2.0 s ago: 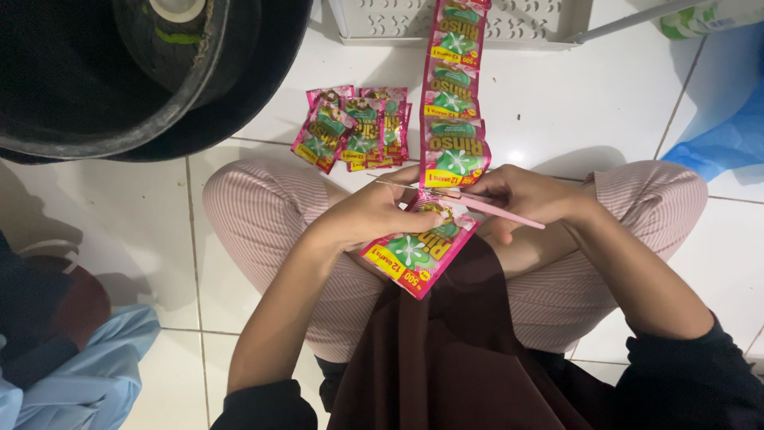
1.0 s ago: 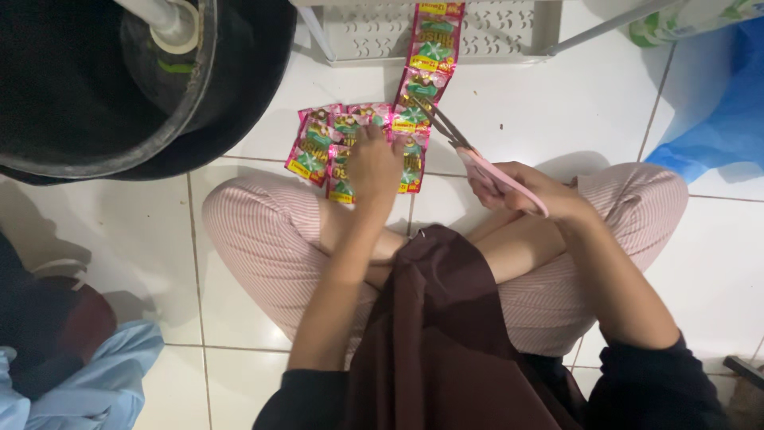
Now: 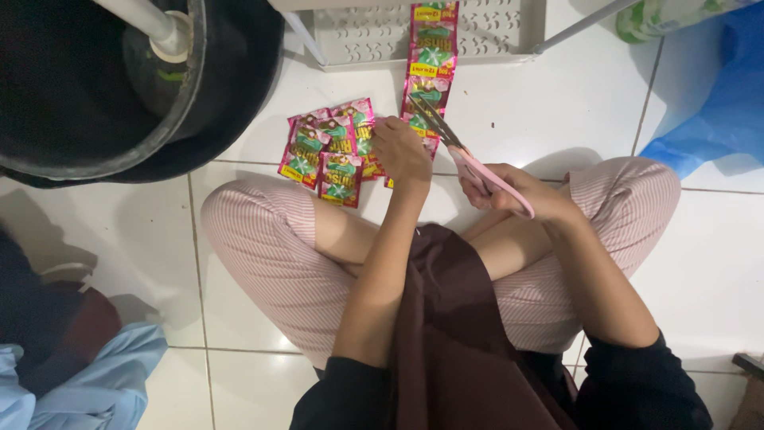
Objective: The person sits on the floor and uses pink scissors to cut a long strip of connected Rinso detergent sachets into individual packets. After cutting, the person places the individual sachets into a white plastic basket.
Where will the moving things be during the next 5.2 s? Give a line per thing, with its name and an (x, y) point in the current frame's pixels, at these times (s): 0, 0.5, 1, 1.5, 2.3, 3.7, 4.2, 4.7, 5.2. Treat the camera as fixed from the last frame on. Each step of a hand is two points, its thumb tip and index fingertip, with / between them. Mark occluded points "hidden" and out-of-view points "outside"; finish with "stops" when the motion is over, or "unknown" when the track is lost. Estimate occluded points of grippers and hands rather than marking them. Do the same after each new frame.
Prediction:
pink scissors: (466, 158) (493, 219) (490, 229) (481, 233) (479, 235) (468, 230) (466, 230) stops
strip of Rinso sachets: (425, 93) (387, 121) (383, 134) (390, 140) (390, 141) (394, 143) stops
left hand: (404, 131)/(391, 126) (385, 189)/(379, 155) (389, 224)/(387, 178) (406, 239)/(406, 189) (407, 236)/(405, 182) (414, 244)/(411, 185) (418, 246)/(418, 187) (417, 244)/(418, 181) (426, 243)/(425, 186)
right hand: (502, 201)/(476, 196) (514, 267)/(494, 216) (531, 270)/(494, 248) (520, 293)/(501, 253) (500, 275)/(487, 252) (506, 287)/(465, 237) (514, 286)/(457, 227) (503, 284)/(471, 238) (510, 282)/(461, 231)

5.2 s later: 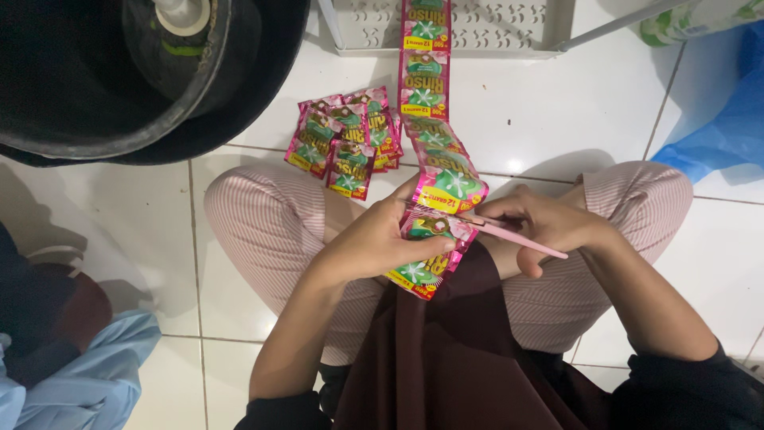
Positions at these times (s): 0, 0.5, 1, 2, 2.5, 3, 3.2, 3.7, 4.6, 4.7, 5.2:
pink scissors: (487, 227) (485, 224) (481, 222) (481, 218) (492, 221) (492, 230) (492, 230) (489, 231) (496, 190) (497, 184) (487, 162)
strip of Rinso sachets: (432, 141) (432, 140) (431, 138) (428, 136) (428, 125) (429, 120) (428, 120) (430, 124) (429, 95) stops
single Rinso sachet: hidden hidden hidden (430, 258) (435, 227) (434, 243) (434, 244) (433, 246) (388, 182) (366, 165) (367, 165)
left hand: (452, 248)/(451, 187) (451, 248)/(451, 188) (452, 249)/(453, 187) (455, 254)/(457, 194) (433, 216)/(421, 179) (424, 222)/(433, 205) (428, 223)/(435, 204) (433, 227)/(440, 209) (377, 151)/(363, 127) (357, 136)/(329, 114) (419, 149)/(408, 139)
right hand: (532, 291)/(479, 233) (538, 276)/(469, 227) (529, 275)/(467, 227) (538, 267)/(464, 222) (533, 291)/(479, 227) (546, 297)/(472, 225) (547, 299)/(470, 225) (533, 293)/(472, 224) (510, 215)/(494, 218) (543, 230)/(493, 214) (512, 215)/(501, 197)

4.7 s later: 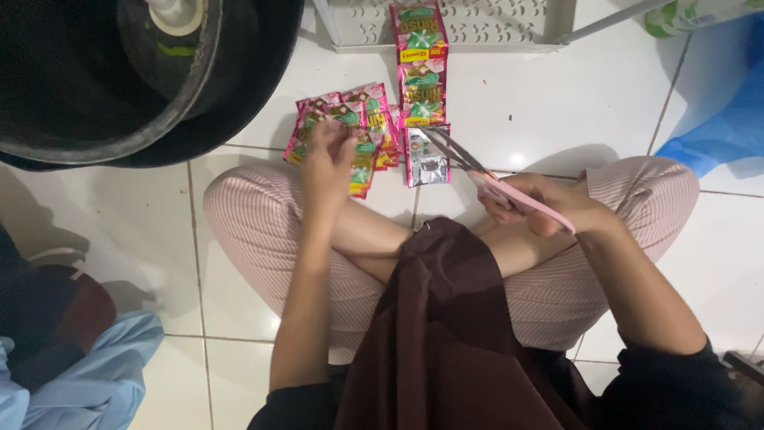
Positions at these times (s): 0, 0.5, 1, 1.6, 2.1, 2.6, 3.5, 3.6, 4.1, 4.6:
pink scissors: (492, 182) (482, 160) (490, 155) (482, 173) (520, 213) (505, 215) (519, 236) stops
strip of Rinso sachets: (423, 93) (423, 93) (427, 97) (435, 128) (409, 123) (404, 131) (416, 152) (419, 155) (436, 180) (440, 185)
left hand: (353, 134)/(326, 112) (416, 147)/(405, 137) (410, 182)/(412, 175) (426, 212)/(422, 189) (390, 187)/(393, 157) (394, 182)/(395, 155) (422, 221)/(416, 177) (425, 224)/(418, 176) (431, 232)/(427, 192) (439, 231)/(434, 191)
right hand: (537, 227)/(488, 212) (507, 212)/(497, 194) (515, 204)/(496, 197) (507, 217)/(490, 207) (542, 273)/(520, 222) (538, 263)/(516, 234) (557, 300)/(497, 224) (554, 305)/(492, 221) (554, 310)/(511, 245) (585, 293)/(494, 234)

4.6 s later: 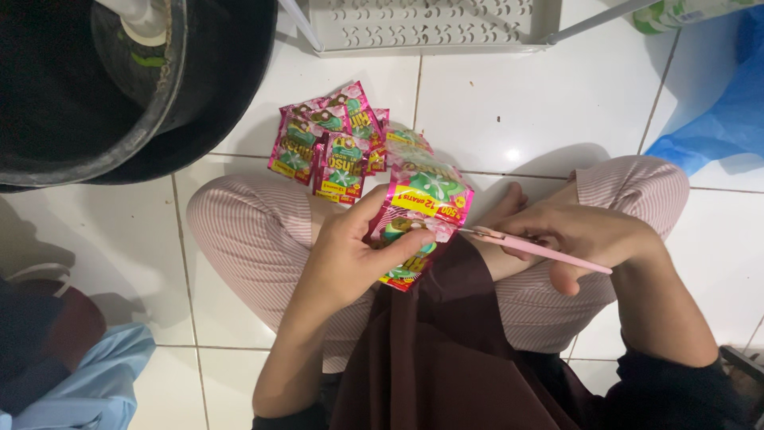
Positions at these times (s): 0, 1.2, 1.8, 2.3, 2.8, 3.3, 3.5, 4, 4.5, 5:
pink scissors: (511, 241) (503, 239) (499, 238) (497, 238) (498, 235) (501, 231) (497, 230) (495, 228) (490, 225) (490, 222)
strip of Rinso sachets: (427, 191) (433, 191) (440, 192) (445, 195) (450, 192) (450, 190) (449, 188) (455, 183) (452, 172) (453, 169)
left hand: (429, 236)/(424, 195) (439, 235)/(429, 191) (445, 241)/(435, 199) (445, 247)/(444, 199) (450, 247)/(449, 198) (451, 246)/(453, 203) (453, 246)/(456, 205) (455, 245)/(458, 202) (457, 243)/(460, 201) (459, 244)/(462, 193)
right hand: (578, 294)/(488, 235) (542, 309)/(482, 241) (535, 305)/(481, 235) (531, 301)/(477, 235) (529, 289)/(479, 232) (526, 277)/(491, 223) (538, 286)/(487, 226) (534, 295)/(483, 231) (548, 283)/(481, 226) (535, 284)/(483, 228)

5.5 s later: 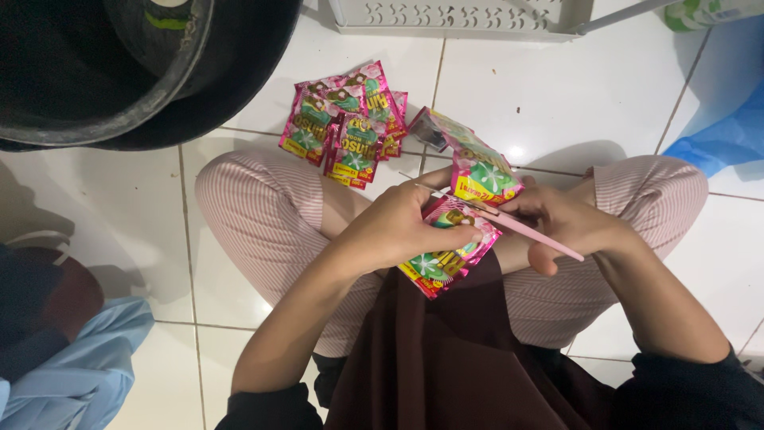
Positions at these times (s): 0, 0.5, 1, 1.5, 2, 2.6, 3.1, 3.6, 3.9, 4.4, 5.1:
pink scissors: (499, 217) (497, 215) (491, 212) (500, 169) (515, 146) (507, 145) (532, 135) (521, 142) (532, 211) (547, 222) (541, 223)
strip of Rinso sachets: (473, 158) (473, 157) (470, 153) (449, 126) (449, 126) (465, 127) (482, 118) (464, 146) (430, 163) (433, 158) (466, 170)
single Rinso sachet: (446, 247) (447, 247) (436, 248) (379, 170) (371, 146) stops
left hand: (477, 236)/(480, 184) (477, 240)/(480, 183) (465, 243)/(470, 180) (395, 138)/(378, 119) (431, 114)/(428, 104) (439, 145)/(434, 135) (442, 136)/(444, 129) (451, 162)/(448, 146) (418, 151)/(412, 133) (422, 169)/(415, 119) (453, 192)/(448, 139)
right hand: (523, 271)/(493, 219) (535, 279)/(499, 224) (532, 269)/(483, 200) (510, 208)/(483, 184) (554, 203)/(519, 188) (542, 205)/(505, 194) (577, 196)/(528, 192) (566, 202)/(521, 196) (540, 270)/(526, 228) (580, 281)/(565, 252) (595, 280)/(537, 245)

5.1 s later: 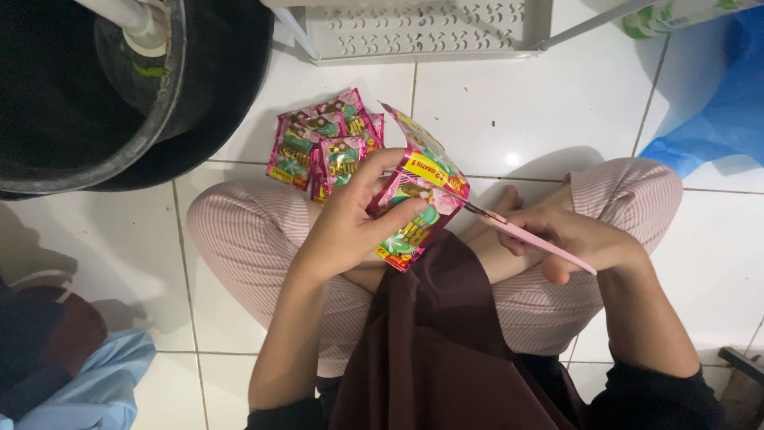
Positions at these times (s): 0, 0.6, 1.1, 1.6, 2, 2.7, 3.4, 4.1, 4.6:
pink scissors: (513, 229) (507, 228) (499, 225) (499, 229) (497, 229) (493, 229) (494, 226) (492, 225) (486, 222)
strip of Rinso sachets: (424, 185) (426, 185) (434, 188) (437, 191) (437, 192) (442, 195) (445, 194) (450, 192) (451, 192)
left hand: (422, 207)/(414, 158) (426, 209)/(422, 161) (431, 217)/(422, 164) (434, 224)/(427, 166) (437, 226)/(430, 168) (439, 235)/(437, 179) (440, 238)/(436, 175) (443, 238)/(439, 176) (445, 238)/(443, 174)
right hand: (563, 280)/(516, 251) (561, 277)/(512, 250) (511, 264)/(492, 240) (522, 294)/(482, 231) (520, 292)/(479, 232) (527, 292)/(474, 226) (518, 288)/(479, 228) (520, 289)/(476, 227) (518, 279)/(473, 228)

